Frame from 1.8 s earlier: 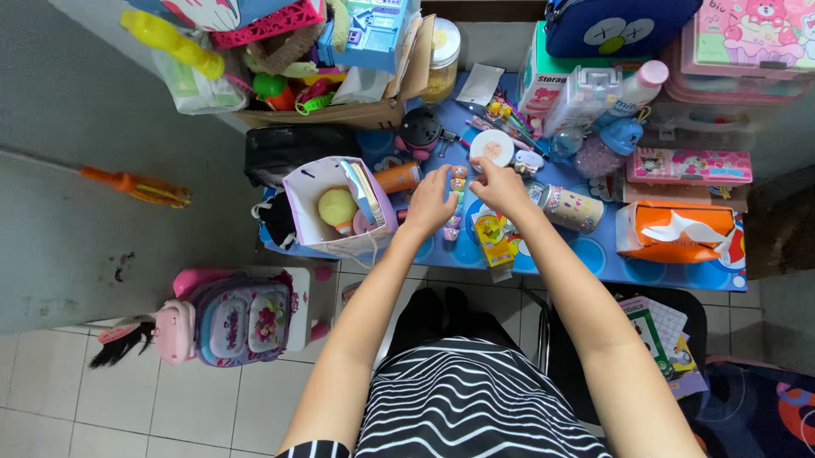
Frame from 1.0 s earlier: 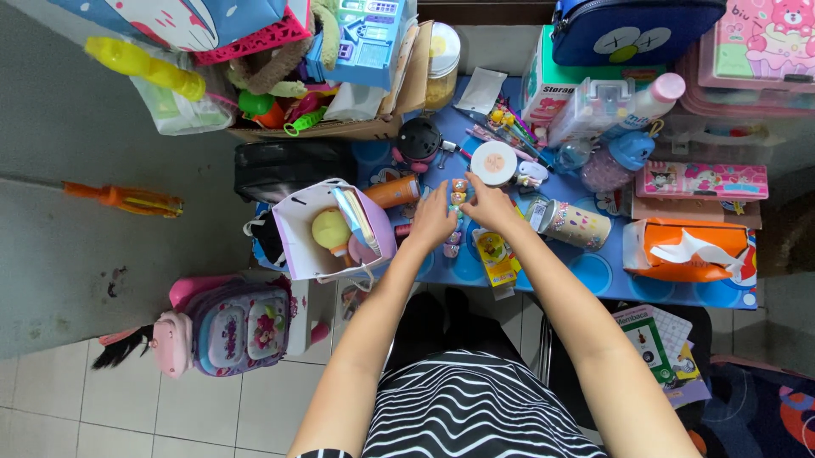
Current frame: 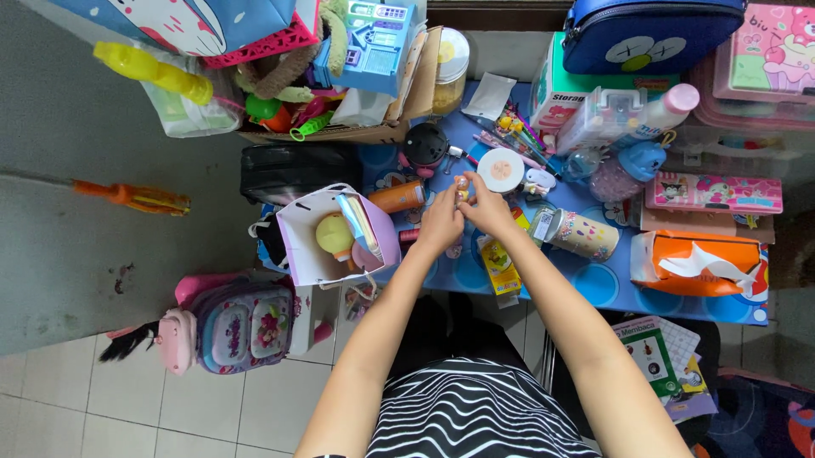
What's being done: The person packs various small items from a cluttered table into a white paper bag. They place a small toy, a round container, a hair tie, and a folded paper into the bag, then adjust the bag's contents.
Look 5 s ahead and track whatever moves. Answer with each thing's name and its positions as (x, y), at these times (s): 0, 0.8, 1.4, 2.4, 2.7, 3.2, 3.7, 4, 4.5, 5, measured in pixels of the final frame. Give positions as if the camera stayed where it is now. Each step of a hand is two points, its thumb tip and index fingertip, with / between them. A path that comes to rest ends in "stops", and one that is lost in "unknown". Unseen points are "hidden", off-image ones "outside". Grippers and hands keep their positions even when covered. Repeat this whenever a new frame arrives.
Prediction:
pastel stacked bear toy stick: (460, 207) (467, 181) (465, 180) (458, 172) (438, 171) (360, 201) (279, 232) (259, 255) (274, 278) (291, 277)
left hand: (456, 210)/(457, 184) (464, 197)/(465, 161) (462, 196)/(463, 156) (459, 194)/(454, 142) (443, 190)/(432, 135) (365, 204)/(354, 150) (295, 225)/(283, 183) (272, 239)/(265, 200) (280, 232)/(279, 211) (289, 227)/(294, 221)
right hand: (460, 206)/(464, 175) (466, 184)/(472, 153) (462, 183)/(470, 143) (447, 166)/(456, 115) (425, 161)/(430, 108) (349, 173)/(354, 123) (276, 211)/(273, 167) (254, 237)/(248, 197) (272, 244)/(255, 208) (290, 253)/(284, 220)

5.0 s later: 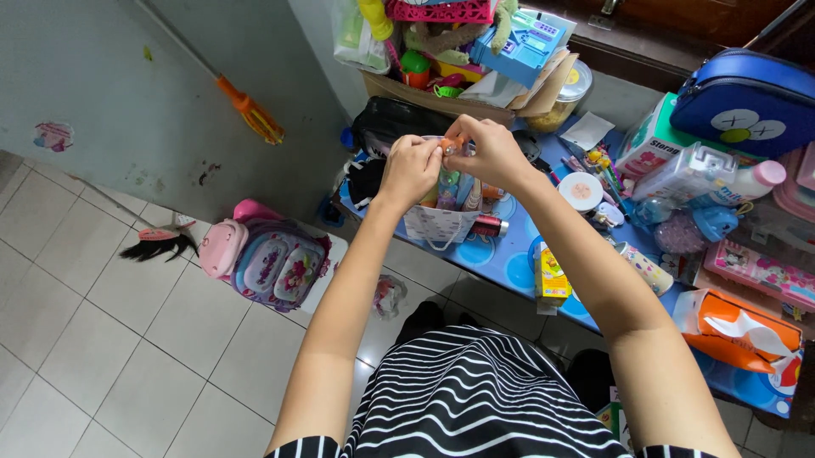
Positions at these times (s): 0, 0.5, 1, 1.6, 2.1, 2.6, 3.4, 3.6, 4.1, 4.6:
left hand: (439, 151)/(440, 150) (439, 160)/(440, 155) (435, 157)/(439, 141) (431, 149)/(438, 126) (436, 140)/(444, 116) (470, 124)/(478, 97) (556, 125)/(570, 96) (575, 133)/(592, 104) (623, 159)/(642, 131) (638, 173)/(655, 145)
right hand: (444, 163)/(451, 136) (446, 155)/(449, 138) (449, 153)/(448, 132) (455, 145)/(454, 124) (463, 135)/(462, 113) (494, 118)/(493, 100) (596, 113)/(596, 93) (617, 121)/(618, 100) (670, 151)/(675, 130) (692, 161)/(693, 146)

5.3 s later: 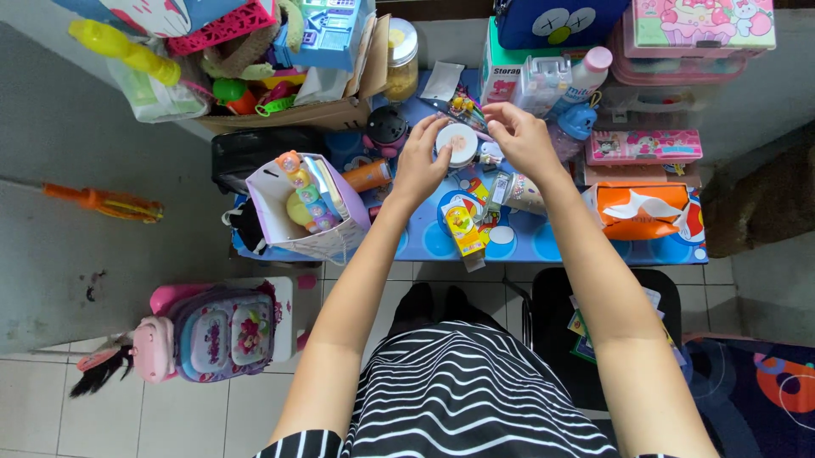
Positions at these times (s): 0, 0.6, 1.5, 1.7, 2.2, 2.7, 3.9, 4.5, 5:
round white container: (456, 144) (456, 144) (456, 144) (454, 149) (455, 150) (453, 155) (444, 127) (436, 101) (423, 89)
left hand: (449, 146)/(448, 118) (445, 147)/(443, 124) (445, 154)/(436, 134) (445, 154)/(434, 135) (446, 155)/(435, 138) (446, 155)/(434, 136) (431, 143)/(414, 116) (428, 125)/(401, 89) (413, 121)/(390, 81)
right hand: (490, 124)/(479, 110) (492, 127)/(482, 115) (478, 132)/(474, 123) (475, 135)/(473, 127) (469, 140)/(468, 130) (466, 141)/(468, 134) (455, 110)/(456, 105) (447, 89)/(449, 76) (435, 75)/(432, 64)

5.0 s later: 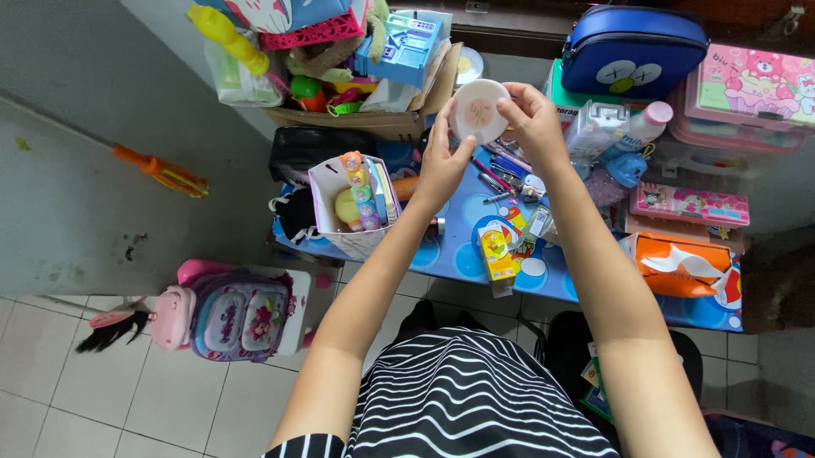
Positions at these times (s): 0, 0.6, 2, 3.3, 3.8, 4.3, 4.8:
round white container: (480, 112) (446, 96) (307, 160) (312, 189) (314, 188) (320, 213) (320, 213)
left hand: (471, 139)/(455, 100) (433, 125)/(413, 84) (288, 165)/(292, 147) (329, 213)/(305, 168) (327, 212)/(304, 167) (327, 211)/(304, 167) (323, 197)/(297, 157)
right hand: (499, 100)/(496, 91) (464, 83)/(463, 67) (306, 148)/(309, 125) (313, 178)/(318, 164) (319, 174)/(320, 166) (319, 170)/(319, 163) (319, 162)/(315, 158)

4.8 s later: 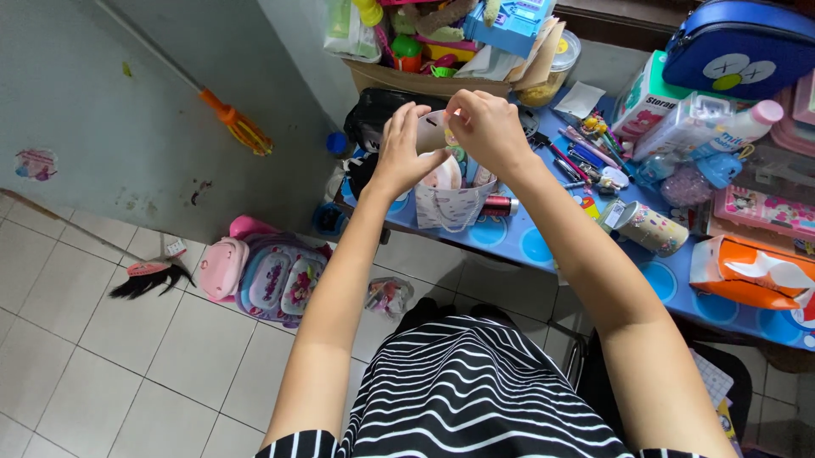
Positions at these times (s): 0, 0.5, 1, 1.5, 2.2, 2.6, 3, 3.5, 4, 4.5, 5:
left hand: (448, 156)/(428, 112) (454, 135)/(436, 94) (479, 111)/(472, 80) (533, 102)/(530, 71) (604, 112)/(601, 82) (605, 121)/(600, 96) (588, 133)/(586, 107) (579, 142)/(575, 121) (568, 144)/(564, 128) (561, 146)/(555, 131) (556, 146)/(551, 131)
right hand: (453, 119)/(452, 114) (466, 111)/(466, 105) (507, 93)/(508, 91) (572, 81)/(572, 81) (653, 91)/(647, 91) (660, 102)/(654, 103) (645, 120)/(640, 114) (627, 136)/(624, 127) (606, 143)/(605, 131) (592, 143)/(592, 129) (578, 140)/(583, 123)

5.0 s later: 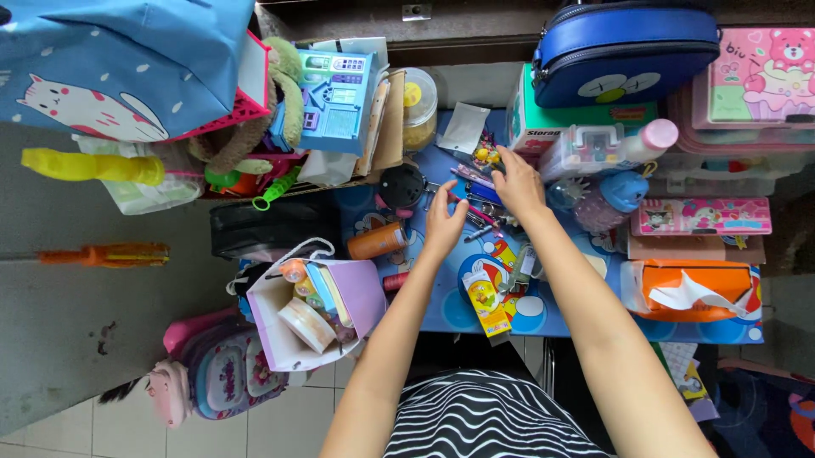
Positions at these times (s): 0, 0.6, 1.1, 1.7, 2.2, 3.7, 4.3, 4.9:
small yellow and pink beaded charm: (486, 154) (486, 156) (494, 164) (504, 169) (517, 178) (502, 229) (446, 264) (365, 308)
left hand: (466, 203)/(457, 182) (465, 206)/(457, 185) (465, 205)/(458, 186) (470, 212)/(463, 192) (478, 219)/(469, 196) (472, 238)/(476, 216) (416, 266)/(421, 243) (339, 307)/(338, 281)
right hand: (495, 172)/(497, 147) (489, 166)/(494, 150) (490, 175)/(497, 157) (506, 179)/(509, 162) (519, 187)/(518, 166) (515, 248)/(498, 215) (461, 289)/(438, 252) (379, 343)/(349, 306)

